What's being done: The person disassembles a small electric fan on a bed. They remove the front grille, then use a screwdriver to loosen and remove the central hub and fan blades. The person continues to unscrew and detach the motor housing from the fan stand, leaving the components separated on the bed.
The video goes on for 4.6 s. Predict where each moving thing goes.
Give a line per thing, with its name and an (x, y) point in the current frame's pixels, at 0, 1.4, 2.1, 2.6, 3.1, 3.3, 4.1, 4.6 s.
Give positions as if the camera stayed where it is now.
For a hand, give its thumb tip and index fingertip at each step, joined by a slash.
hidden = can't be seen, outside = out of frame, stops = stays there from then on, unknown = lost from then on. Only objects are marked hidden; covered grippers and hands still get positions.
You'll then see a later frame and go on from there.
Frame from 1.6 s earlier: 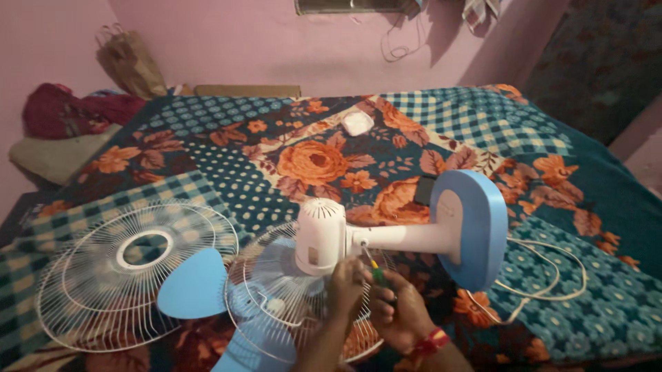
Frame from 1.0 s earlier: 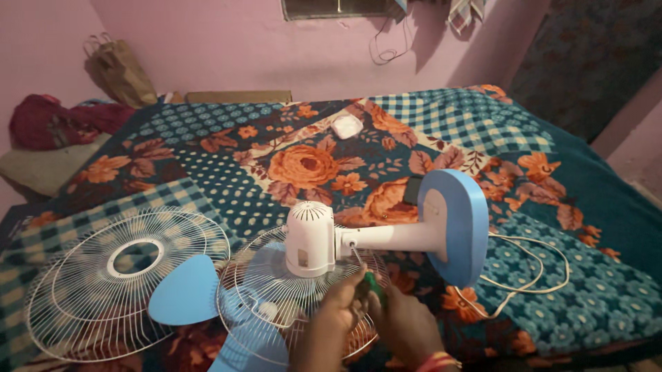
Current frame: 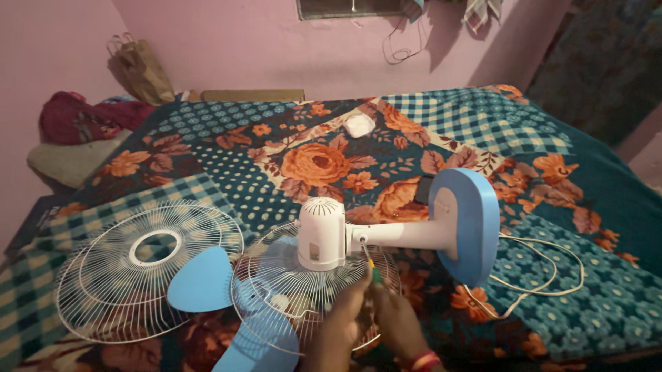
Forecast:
green-handled screwdriver: (373, 273) (367, 280) (363, 277) (361, 276) (363, 277) (360, 277) (352, 280) (351, 271)
left hand: (363, 273)/(379, 284) (372, 278)/(378, 290) (355, 262)/(369, 280) (362, 282)/(368, 290) (353, 277)/(370, 291) (357, 279)/(366, 288) (349, 266)/(355, 275) (355, 277)/(347, 270)
right hand: (368, 295)/(372, 300) (361, 313)/(382, 299) (368, 320)/(364, 304) (362, 324)/(362, 306) (363, 316)/(361, 306) (359, 319)/(363, 303) (370, 254)/(366, 218) (358, 226)/(354, 223)

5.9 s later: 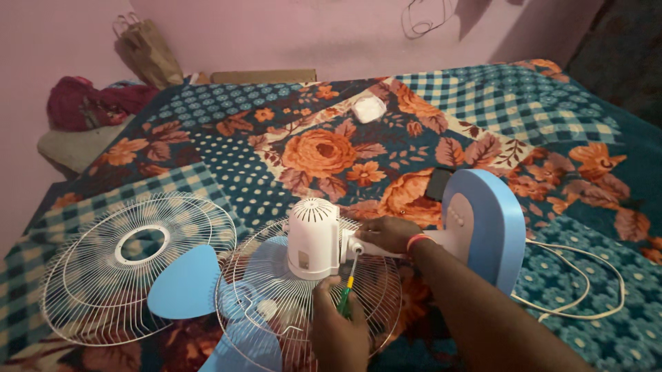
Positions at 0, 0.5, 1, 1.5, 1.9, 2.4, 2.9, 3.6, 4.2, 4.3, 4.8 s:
left hand: (352, 293)/(333, 281) (349, 296)/(343, 281) (364, 296)/(358, 278) (351, 312)/(361, 321) (364, 325)/(356, 291) (347, 314)/(339, 309) (358, 322)/(357, 299) (348, 320)/(340, 303) (348, 314)/(334, 308) (344, 316)/(346, 322) (347, 321)/(345, 291)
right hand: (359, 236)/(361, 234) (378, 237)/(385, 237) (357, 275)/(351, 281) (358, 274)/(345, 277) (358, 279)/(349, 290) (349, 284)/(342, 281) (353, 274)/(352, 293) (346, 297)/(342, 286) (356, 285)/(345, 286) (356, 286)/(344, 284) (349, 281)/(346, 293)

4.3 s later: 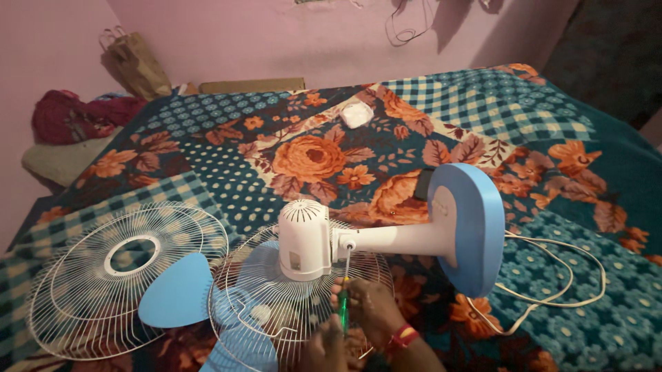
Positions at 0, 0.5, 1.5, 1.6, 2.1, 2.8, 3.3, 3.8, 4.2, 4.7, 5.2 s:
left hand: (339, 314)/(342, 321) (342, 317)/(339, 288) (345, 312)/(340, 291) (355, 318)/(334, 298) (331, 317)/(321, 299) (349, 330)/(360, 313) (344, 327)/(357, 312) (342, 314)/(328, 295) (340, 323)/(337, 299) (355, 328)/(335, 292) (339, 316)/(331, 298)
right hand: (349, 283)/(338, 282) (342, 279)/(340, 290) (344, 282)/(341, 295) (348, 288)/(339, 289) (341, 292)/(334, 288) (368, 313)/(349, 275) (350, 283)/(343, 294) (347, 287)/(332, 288) (343, 284)/(341, 288) (348, 289)/(339, 288) (342, 286)/(337, 292)

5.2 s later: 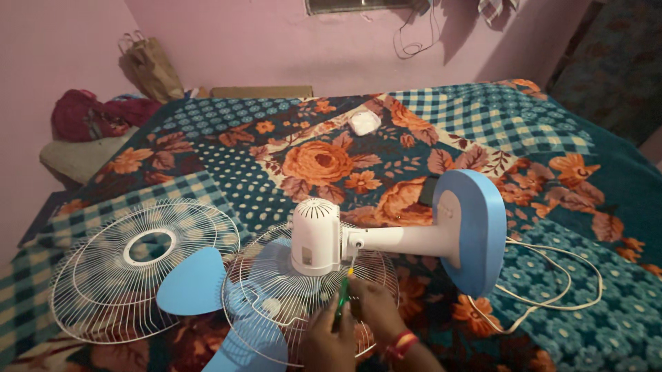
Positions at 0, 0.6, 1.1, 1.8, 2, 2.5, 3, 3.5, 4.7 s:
left hand: (346, 309)/(337, 292) (357, 319)/(335, 310) (344, 316)/(339, 288) (343, 310)/(335, 293) (350, 314)/(339, 293) (351, 317)/(340, 306) (366, 325)/(351, 290) (350, 319)/(345, 293) (353, 248)/(343, 233)
right hand: (348, 282)/(343, 287) (347, 277)/(341, 290) (347, 278)/(340, 283) (345, 287)/(339, 292) (344, 283)/(340, 294) (350, 283)/(335, 284) (357, 281)/(342, 280) (349, 278)/(360, 302) (358, 271)/(356, 279)

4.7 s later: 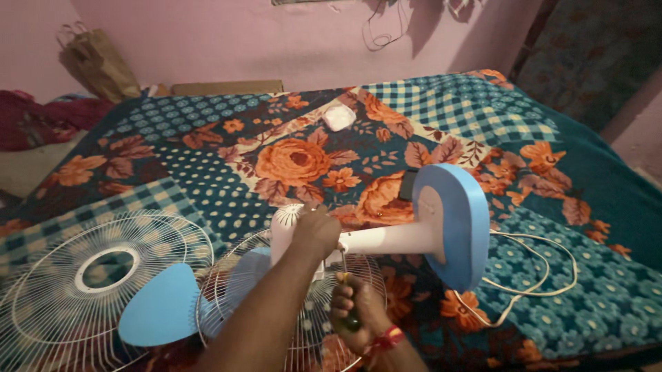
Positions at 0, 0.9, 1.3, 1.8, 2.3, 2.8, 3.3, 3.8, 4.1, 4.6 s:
green-handled screwdriver: (345, 287) (350, 292) (353, 302) (390, 242) (369, 224) (368, 200) (371, 235) (364, 258) (360, 259) (373, 265)
white table fan body with blue base and rear grille: (366, 242) (363, 241) (364, 245) (364, 241) (361, 236) (363, 204) (362, 232) (356, 246) stops
left hand: (340, 251)/(328, 236) (340, 241)/(337, 233) (338, 257)/(342, 234) (344, 232)/(336, 213) (314, 235)/(290, 188) (319, 223)/(291, 176) (313, 290)/(292, 260) (323, 308)/(284, 261) (322, 313)/(279, 268) (337, 265)/(330, 251)
right hand: (346, 275)/(344, 284) (350, 269)/(342, 272) (360, 285)/(346, 294) (379, 247)/(388, 237) (369, 247)/(365, 233) (367, 218)/(375, 203) (361, 245)/(368, 221) (356, 256)/(357, 231) (350, 265)/(355, 237) (359, 264)/(362, 241)

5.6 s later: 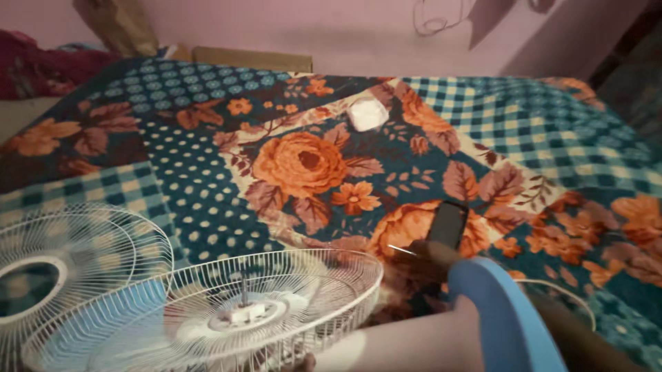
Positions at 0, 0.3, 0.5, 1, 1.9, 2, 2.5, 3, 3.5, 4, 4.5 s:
green-handled screwdriver: (424, 257) (411, 239) (444, 210) (365, 358) (328, 340) (331, 338) (321, 345) (321, 343) (323, 361) (324, 362) (335, 361)
white table fan body with blue base and rear grille: (357, 349) (349, 341) (352, 326) (340, 333) (331, 333) (333, 332) (328, 335) (327, 334) (332, 332) (331, 329) (332, 326)
left hand: (325, 346)/(322, 332) (327, 349)/(318, 325) (324, 358)/(307, 326) (306, 366)/(294, 334) (292, 359)/(294, 330) (294, 359)/(293, 329) (294, 359)/(299, 333) (295, 361)/(302, 334) (298, 364)/(305, 333) (298, 362)/(303, 333) (301, 361)/(299, 327)
right hand: (411, 249)/(412, 255) (405, 236)/(406, 244) (429, 208)/(437, 208) (345, 371)/(340, 356) (320, 345)/(313, 336) (320, 343)/(315, 333) (310, 345)/(312, 330) (315, 362)/(310, 339) (324, 367)/(318, 343) outside/(307, 336) (329, 371)/(322, 321)

